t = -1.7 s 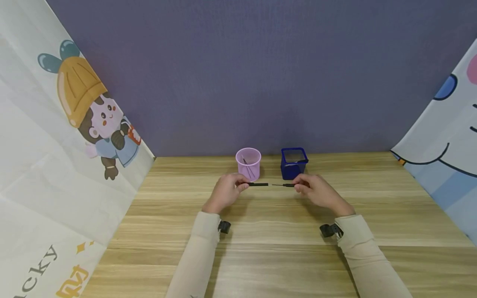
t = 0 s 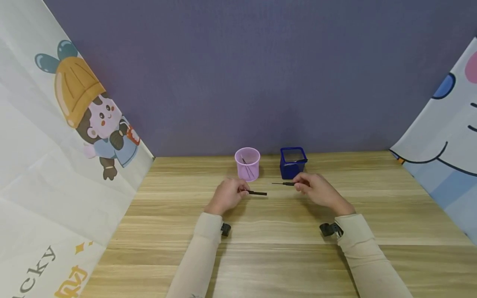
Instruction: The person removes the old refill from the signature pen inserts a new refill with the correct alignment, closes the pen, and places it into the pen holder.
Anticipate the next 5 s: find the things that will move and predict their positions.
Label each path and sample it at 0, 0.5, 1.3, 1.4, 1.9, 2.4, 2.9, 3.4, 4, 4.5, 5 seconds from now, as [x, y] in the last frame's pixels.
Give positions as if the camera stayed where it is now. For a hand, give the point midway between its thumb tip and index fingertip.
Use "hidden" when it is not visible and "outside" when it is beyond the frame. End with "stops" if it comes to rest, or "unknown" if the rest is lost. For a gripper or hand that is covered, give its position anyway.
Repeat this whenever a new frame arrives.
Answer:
black pen grip section: [291, 184] [291, 184] [290, 184] [290, 184] [289, 185] [289, 185] [286, 187] [282, 190] stops
thin pen refill: [280, 184] [280, 184] [279, 184] [279, 184] [279, 185] [278, 185] [276, 187] [271, 190] [269, 190] stops
left hand: [251, 193] [250, 199] [250, 201] [250, 201] [251, 202] [255, 193] [262, 189] stops
right hand: [297, 186] [296, 185] [296, 186] [296, 186] [295, 186] [295, 187] [292, 189] [286, 192] stops

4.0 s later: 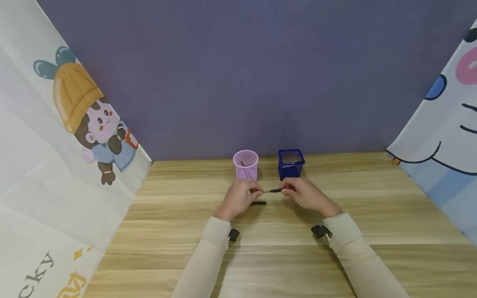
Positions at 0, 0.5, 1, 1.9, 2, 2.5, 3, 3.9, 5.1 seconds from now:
left hand: [265, 194] [263, 192] [263, 192] [261, 191] [261, 192] [258, 190] [257, 189] [255, 188] [251, 187]
right hand: [283, 192] [281, 193] [281, 194] [282, 193] [282, 192] [282, 192] [285, 191] [287, 189] [291, 187]

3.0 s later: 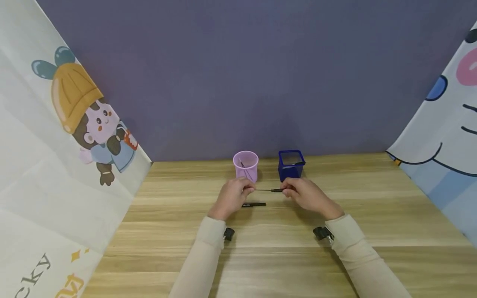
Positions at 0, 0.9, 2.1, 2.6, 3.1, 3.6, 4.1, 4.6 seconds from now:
thin pen refill: [263, 190] [263, 188] [260, 187] [258, 190] [255, 195] [251, 198] stops
left hand: [257, 190] [255, 189] [251, 188] [249, 191] [246, 194] [241, 199] stops

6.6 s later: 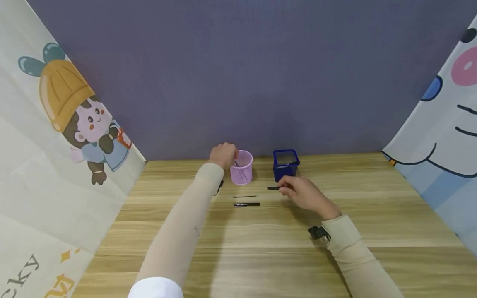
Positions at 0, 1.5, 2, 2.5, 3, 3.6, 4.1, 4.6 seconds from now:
thin pen refill: [240, 171] [235, 161] [229, 158] [227, 164] [232, 169] [239, 181] [244, 183] [248, 184]
left hand: [235, 159] [229, 153] [220, 154] [218, 163] [223, 171] [230, 183] [233, 185] [236, 185]

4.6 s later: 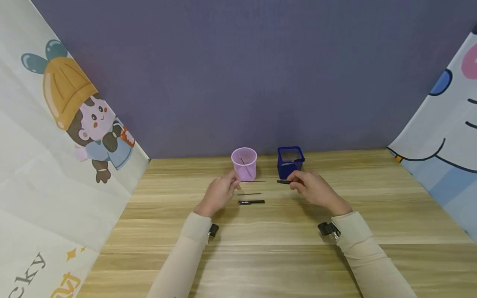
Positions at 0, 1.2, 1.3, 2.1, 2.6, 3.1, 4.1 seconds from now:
thin pen refill: [253, 181] [256, 183] [257, 183] [259, 184] stops
left hand: [241, 183] [244, 184] [244, 185] [246, 186] [247, 187] stops

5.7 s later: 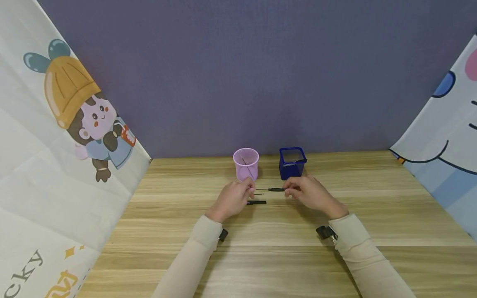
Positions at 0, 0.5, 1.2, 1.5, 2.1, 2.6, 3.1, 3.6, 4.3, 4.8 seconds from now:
left hand: [256, 191] [258, 191] [258, 191] [258, 192] [259, 192] [258, 192] [250, 201] [249, 204] [248, 205] [247, 200]

